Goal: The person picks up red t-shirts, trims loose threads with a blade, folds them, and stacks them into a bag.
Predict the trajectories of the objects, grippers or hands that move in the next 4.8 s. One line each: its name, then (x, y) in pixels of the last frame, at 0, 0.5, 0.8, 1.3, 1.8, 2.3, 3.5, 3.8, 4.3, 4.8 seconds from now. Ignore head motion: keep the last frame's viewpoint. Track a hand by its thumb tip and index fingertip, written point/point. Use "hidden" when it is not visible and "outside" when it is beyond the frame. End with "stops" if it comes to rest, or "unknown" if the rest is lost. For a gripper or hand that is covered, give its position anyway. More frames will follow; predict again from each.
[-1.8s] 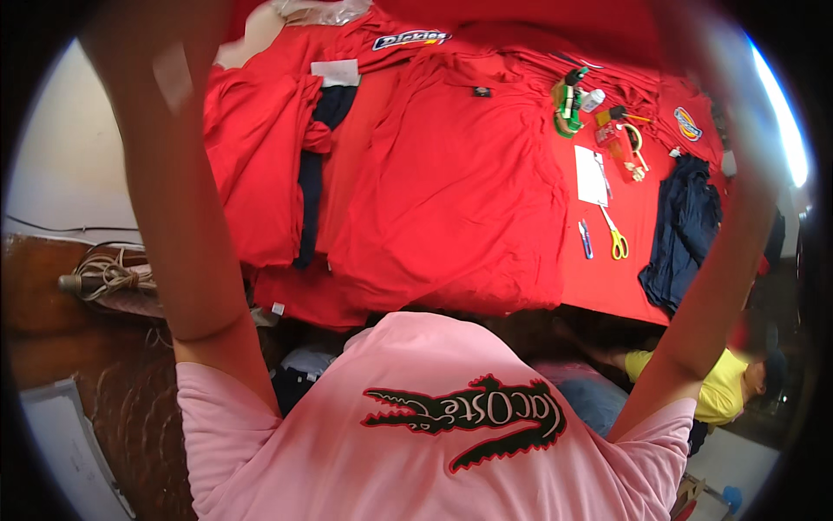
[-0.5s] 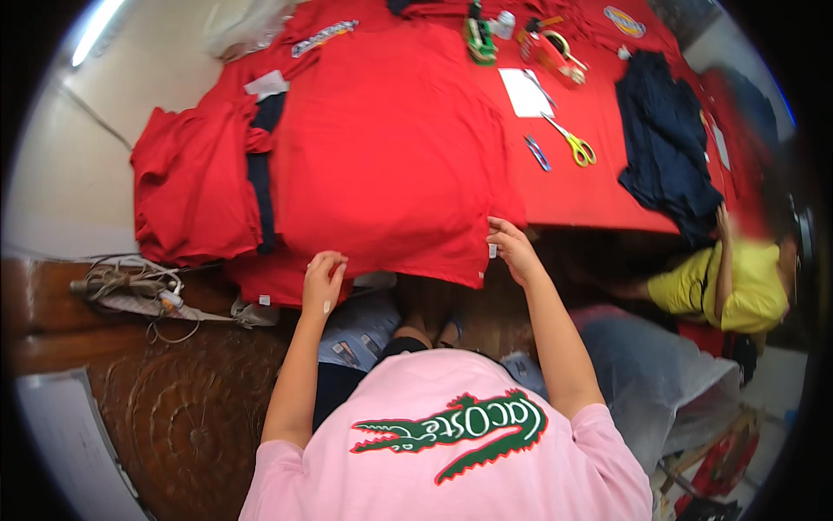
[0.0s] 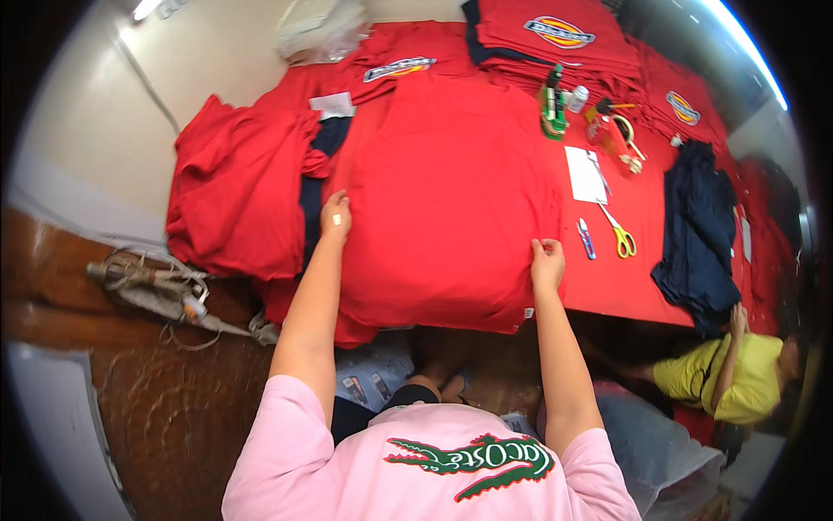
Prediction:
red t-shirt: (445, 208) (451, 196) (354, 237) outside (303, 460) (261, 382) (307, 302) (292, 311) stops
red t-shirt: (449, 215) (449, 215) (449, 215) (449, 215) (449, 215) (449, 215) (449, 215) (447, 223) (487, 248) (453, 331)
left hand: (348, 195)/(345, 190) (348, 192)/(351, 189) (243, 253)/(238, 233) (383, 435)/(378, 434) (296, 479)/(295, 470) (205, 406)/(205, 400) (336, 283)/(330, 286) (348, 218)/(342, 213) (358, 261)/(369, 257) (349, 478)/(343, 471)
right hand: (536, 240)/(545, 244) (551, 229)/(552, 226) (661, 216)/(659, 206) (419, 390)/(379, 370) (426, 401)/(391, 386) (269, 333)/(258, 322) (541, 234)/(545, 230) (541, 233)/(535, 229) (618, 253)/(610, 244) (612, 153)/(595, 142)

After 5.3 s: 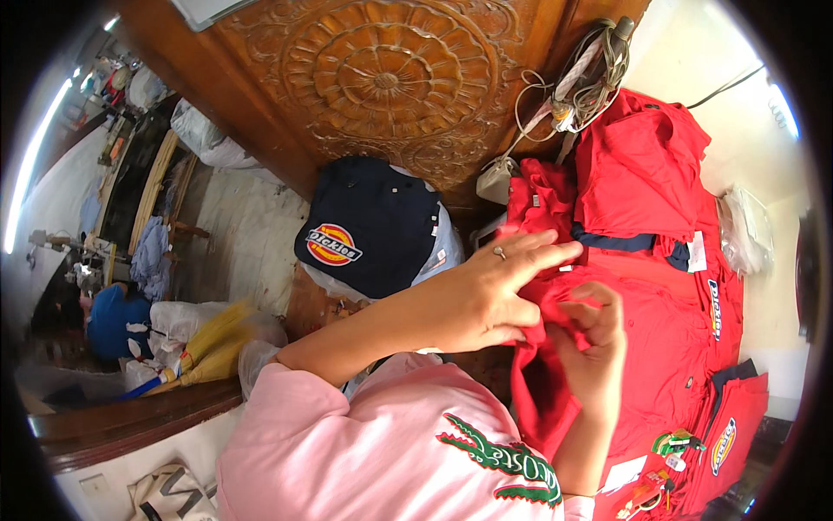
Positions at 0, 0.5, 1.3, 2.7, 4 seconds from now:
red t-shirt: (539, 198) (539, 198) (532, 222) (364, 209) hidden
red t-shirt: (544, 371) (469, 346) (481, 440) (537, 330) (337, 159)
stack of folded red t-shirts: (536, 202) (536, 202) (539, 222) (353, 209) hidden
left hand: (519, 342)/(517, 328) (508, 275)/(505, 293) (522, 255)/(527, 258) (337, 252)/(341, 253) (322, 262)/(326, 260)
right hand: (561, 331)/(585, 289) (512, 369)/(506, 358) (489, 466)/(486, 462) (534, 302)/(534, 296) (193, 420)/(177, 396)

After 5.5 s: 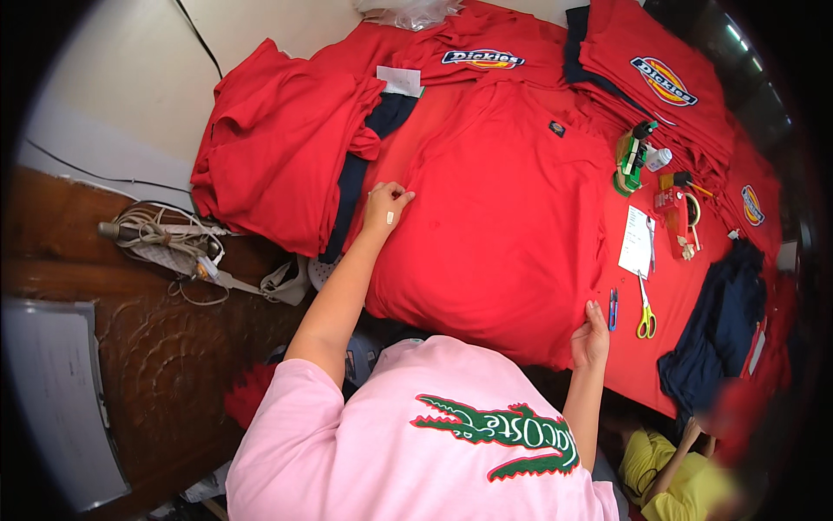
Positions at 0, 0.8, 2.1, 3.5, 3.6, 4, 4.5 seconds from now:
red t-shirt: (492, 228) (495, 392) outside (290, 419) (287, 425) (264, 407) (264, 407)
red t-shirt: hidden (487, 186) (487, 186) (487, 186) (487, 186) (480, 239) (507, 217)
left hand: (411, 195)/(401, 191) (339, 520)/(328, 514) (196, 491)/(196, 490) (287, 411)/(262, 406) (286, 398)/(262, 393) (383, 299)/(380, 288) (390, 277)/(395, 275)
right hand: (591, 302)/(593, 296) (685, 290)/(701, 270) (251, 468)/(244, 449) (526, 368)/(525, 358) (560, 357)/(560, 348) (550, 315)/(555, 323) (615, 262)/(616, 255)

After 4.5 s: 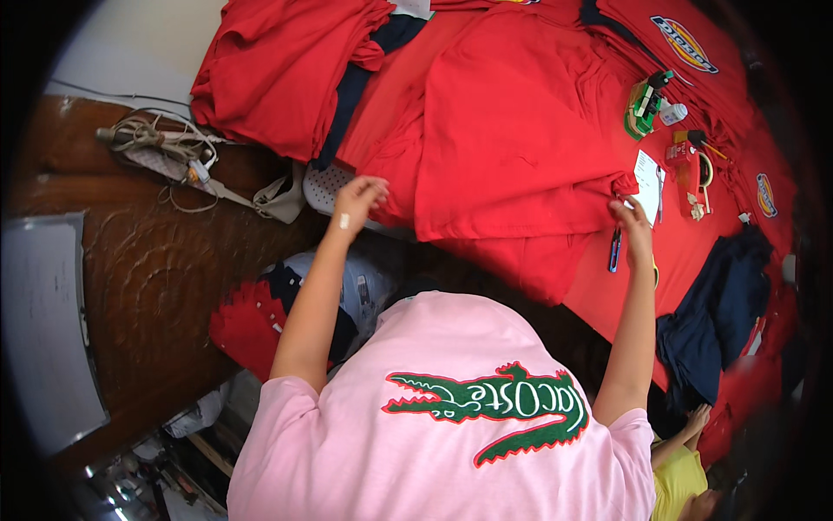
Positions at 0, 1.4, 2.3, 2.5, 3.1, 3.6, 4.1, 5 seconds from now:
red t-shirt: (514, 143) (515, 129) (532, 138) (522, 138) (505, 162) (506, 155) (510, 158) (490, 189)
left hand: (385, 184)/(390, 183) (379, 120)/(385, 118) (437, 97)/(443, 103) (416, 91)/(426, 95) (398, 178)/(396, 184) (368, 175)/(362, 170) (356, 143)/(354, 152) (420, 143)/(412, 144)
right hand: (624, 204)/(626, 198) (617, 269)/(621, 259) (641, 263)/(643, 255) (651, 261)/(652, 248) (577, 298)/(571, 289) (607, 239)/(604, 238) (613, 235)/(599, 240) (582, 196)/(583, 199)

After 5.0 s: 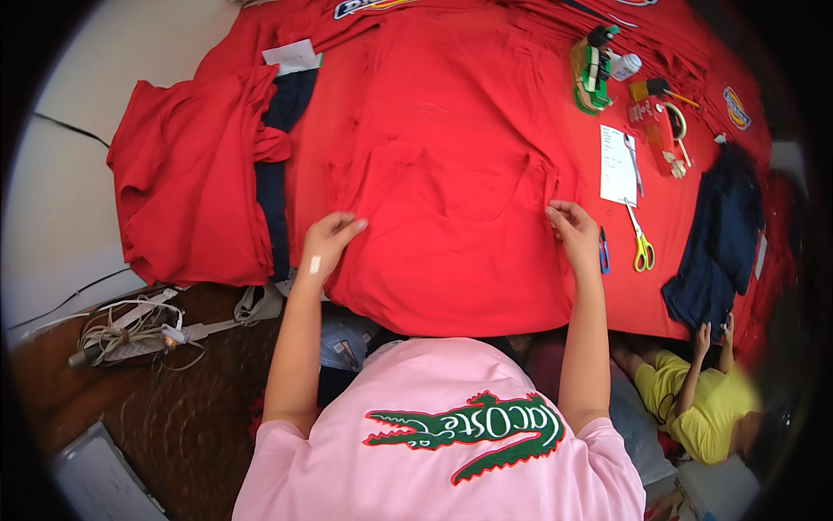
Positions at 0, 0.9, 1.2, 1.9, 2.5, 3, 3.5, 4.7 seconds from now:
red t-shirt: (453, 241) (456, 247) (455, 260) (478, 253) (482, 264) (488, 251) (447, 226) (441, 214)
blue thread snips: (604, 251) (598, 259) (567, 238) (475, 269) (490, 253) (557, 250) (598, 249) (598, 249)
left hand: (364, 225)/(356, 223) (414, 212)/(419, 183) (405, 210)/(414, 198) (443, 253)/(445, 236) (453, 258)/(451, 240) (396, 236)/(416, 221) (281, 135)/(320, 131) (352, 306)/(345, 282)
right hand: (552, 210)/(553, 208) (596, 267)/(605, 261) (568, 242)/(560, 231) (463, 270)/(468, 273) (496, 255)/(489, 268) (601, 227)/(611, 228) (622, 169)/(607, 168) (564, 301)/(560, 292)

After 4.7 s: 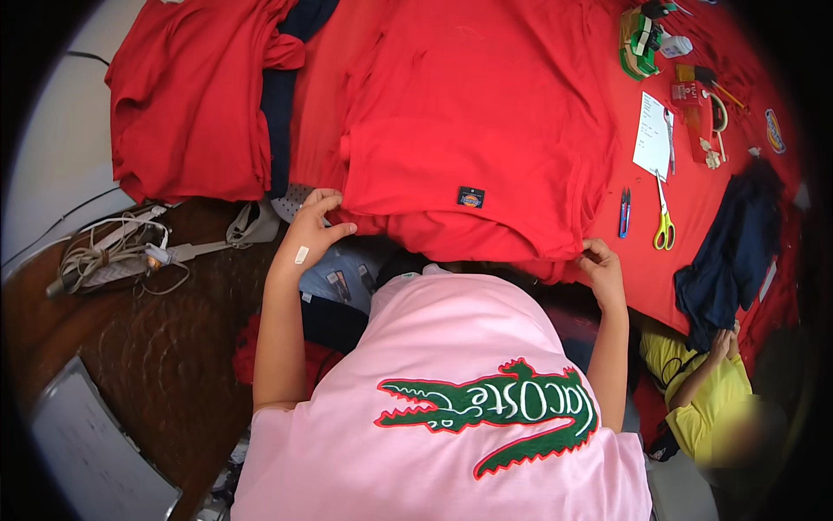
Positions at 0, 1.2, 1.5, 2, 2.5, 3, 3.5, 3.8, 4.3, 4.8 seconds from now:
red t-shirt: (462, 143) (482, 164) (471, 152) (468, 152) (462, 126) (469, 134) (474, 148) (466, 144) (460, 137) (465, 136)
left hand: (352, 230)/(347, 204) (224, 96)/(261, 36) (318, 107)/(322, 96) (353, 148)/(342, 140) (400, 218)/(410, 194) (409, 214)/(420, 202) (504, 101)/(504, 63) (468, 68)/(473, 44) (415, 186)/(409, 146) (396, 162)/(389, 136)
right hand: (578, 261)/(575, 250) (746, 221)/(746, 185) (619, 186)/(627, 167) (595, 197)/(607, 200) (490, 215)/(486, 204) (502, 225)/(513, 203) (497, 218)/(503, 196) (496, 217)/(501, 197) (501, 217)/(507, 197) (527, 208)/(532, 196)

